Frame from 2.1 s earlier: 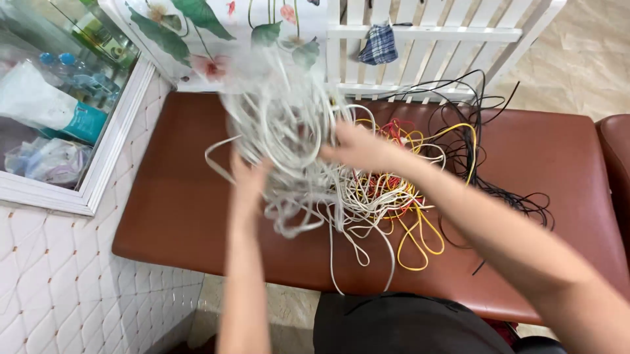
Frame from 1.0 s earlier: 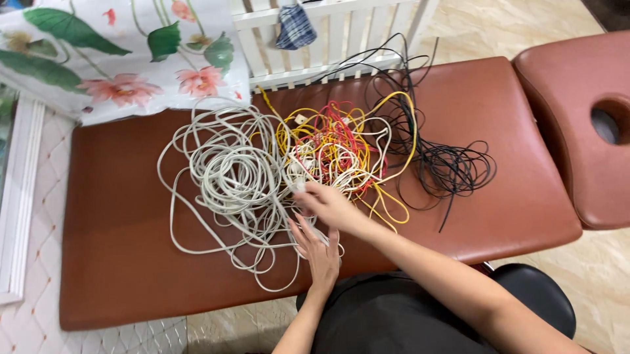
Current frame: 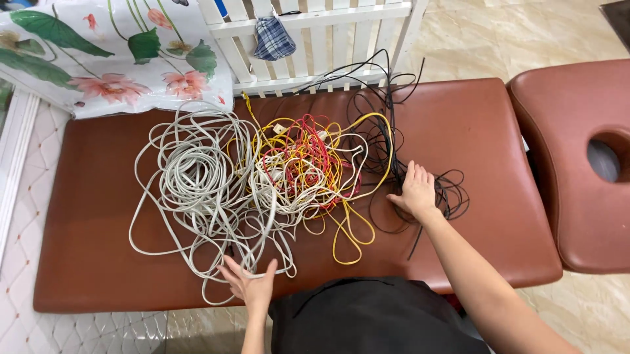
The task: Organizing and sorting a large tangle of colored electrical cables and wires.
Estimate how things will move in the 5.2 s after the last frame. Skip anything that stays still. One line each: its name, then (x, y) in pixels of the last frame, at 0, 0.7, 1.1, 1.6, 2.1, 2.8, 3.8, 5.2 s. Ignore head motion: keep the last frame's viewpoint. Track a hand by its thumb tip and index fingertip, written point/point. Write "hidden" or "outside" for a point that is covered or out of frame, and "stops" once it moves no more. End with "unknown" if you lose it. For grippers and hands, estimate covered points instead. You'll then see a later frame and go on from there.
black cable bundle: (415, 177) (372, 79) (295, 70) (305, 99) (318, 125) stops
cream-white cable: (285, 182) (289, 190) (296, 195) (297, 212) (306, 212) (327, 198) (321, 203) (300, 177)
thin red wire: (307, 157) (307, 157) (308, 165) (308, 164) (308, 164) (313, 162) (322, 170) (322, 170)
yellow cable: (310, 167) (310, 167) (308, 166) (279, 173) stops
left hand: (275, 262)/(220, 256) (328, 207)/(290, 172) (328, 235)/(319, 198) (318, 266)/(321, 232) (298, 211)/(287, 188) (297, 246)/(281, 222) (297, 218)/(292, 218) (210, 199)/(205, 190)
right hand: (389, 197)/(413, 160) (359, 121)/(358, 100) (295, 110)/(290, 89) (318, 125)/(322, 109) (322, 187)/(324, 181) (386, 156)/(381, 165) (346, 174)/(343, 184) (294, 199)/(291, 196)

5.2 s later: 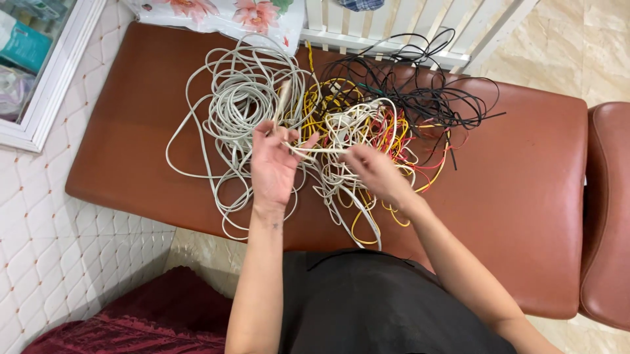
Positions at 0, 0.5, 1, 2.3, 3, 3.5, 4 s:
cream-white cable: (349, 143) (357, 144) (357, 144) (315, 167) (311, 166) (336, 155) (304, 171)
left hand: (274, 132)/(271, 122) (343, 177)/(336, 154) (344, 170)/(342, 154) (289, 187)/(296, 188) (379, 164)/(377, 166) (358, 158)/(351, 149) (297, 180)/(300, 179)
right hand: (346, 159)/(343, 156) (486, 66)/(475, 81) outside (625, 155)/(622, 148) (485, 118)/(475, 132) outside outside

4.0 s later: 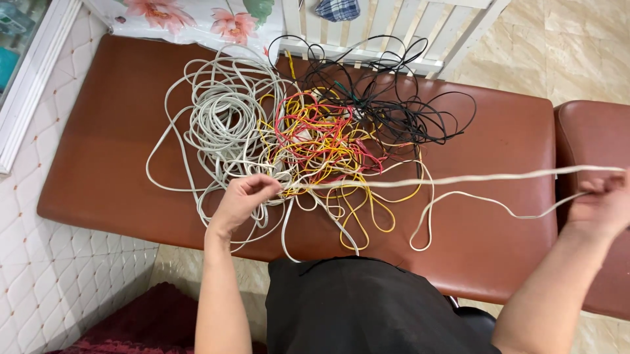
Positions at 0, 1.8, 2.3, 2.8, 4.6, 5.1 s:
cream-white cable: (285, 180) (309, 154) (281, 160) (275, 164) (290, 154) (304, 150)
thin red wire: (317, 136) (319, 134) (281, 146) (275, 148) (266, 131) (266, 126)
yellow cable: (325, 148) (329, 141) (316, 142) (309, 141) (320, 135) (330, 128)
left hand: (278, 190)/(280, 188) (298, 142)/(298, 135) (236, 157)/(234, 154) (227, 168)/(227, 163) (266, 152)/(209, 144) (323, 143)/(327, 142)

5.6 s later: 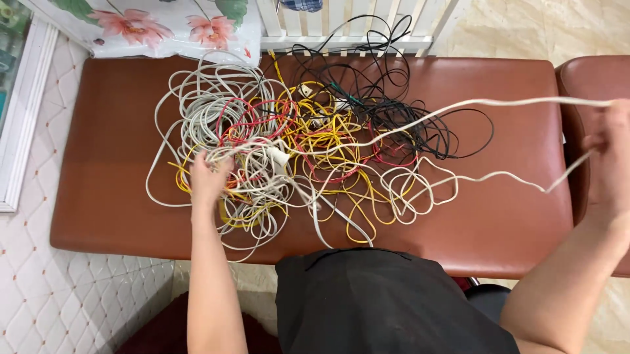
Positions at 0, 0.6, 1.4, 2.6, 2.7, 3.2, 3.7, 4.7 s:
cream-white cable: (271, 162) (293, 174) (305, 169) (303, 169) (305, 176) (287, 182) (288, 184) (306, 192)
left hand: (231, 161)/(206, 151) (352, 173)/(356, 175) (345, 146)/(345, 151) (296, 159)/(295, 163) (309, 172)/(305, 173) (273, 219)/(270, 219) (295, 246)/(292, 243) (289, 151)/(289, 141)
right hand: (613, 112)/(605, 114) (553, 111)/(547, 110) (348, 152)/(340, 138) (547, 136)/(558, 113) (460, 130)/(459, 111) (325, 190)/(331, 188) (323, 190)/(330, 188) (327, 195)/(332, 193)

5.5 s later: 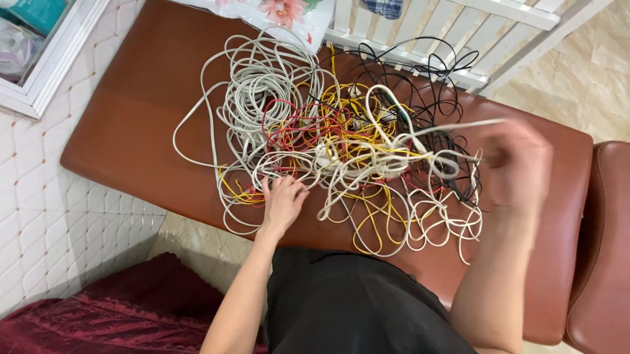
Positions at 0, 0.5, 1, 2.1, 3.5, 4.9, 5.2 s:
cream-white cable: (369, 162) (385, 175) (345, 152) (354, 182) (394, 158) (416, 166) (429, 167)
left hand: (307, 194)/(303, 190) (394, 167)/(386, 152) (278, 132)/(283, 130) (361, 197)/(354, 182) (381, 155)/(366, 130) (420, 178)/(424, 161) (439, 187)/(444, 168)
right hand: (507, 128)/(496, 134) (555, 142)/(538, 152) outside (574, 193)/(580, 196) (454, 140)/(445, 145) (455, 145)/(435, 146) (496, 136)/(466, 137)

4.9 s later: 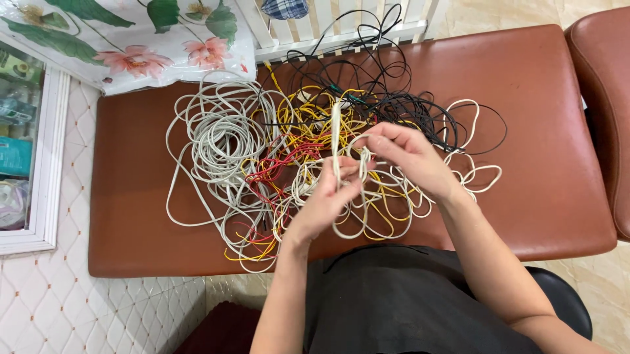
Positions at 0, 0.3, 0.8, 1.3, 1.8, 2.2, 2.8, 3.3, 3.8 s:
cream-white cable: (349, 172) (358, 170) (350, 176) (361, 186) (364, 186) (340, 176) (314, 173) (344, 185) (349, 184)
left hand: (358, 181)/(358, 162) (376, 184)/(375, 164) (412, 194)/(392, 154) (377, 185)/(380, 183) (374, 178)/(375, 175) (314, 140)/(317, 143) (254, 168)/(267, 169) (354, 169)/(349, 166) (317, 142)/(321, 136)
right hand: (372, 140)/(358, 146) (401, 118)/(378, 128) (387, 184)/(379, 187) (395, 167)/(394, 168) (394, 150)/(390, 161) (364, 163)/(363, 161) (371, 119)/(373, 121) (378, 103)/(372, 103) (379, 125)/(372, 120)

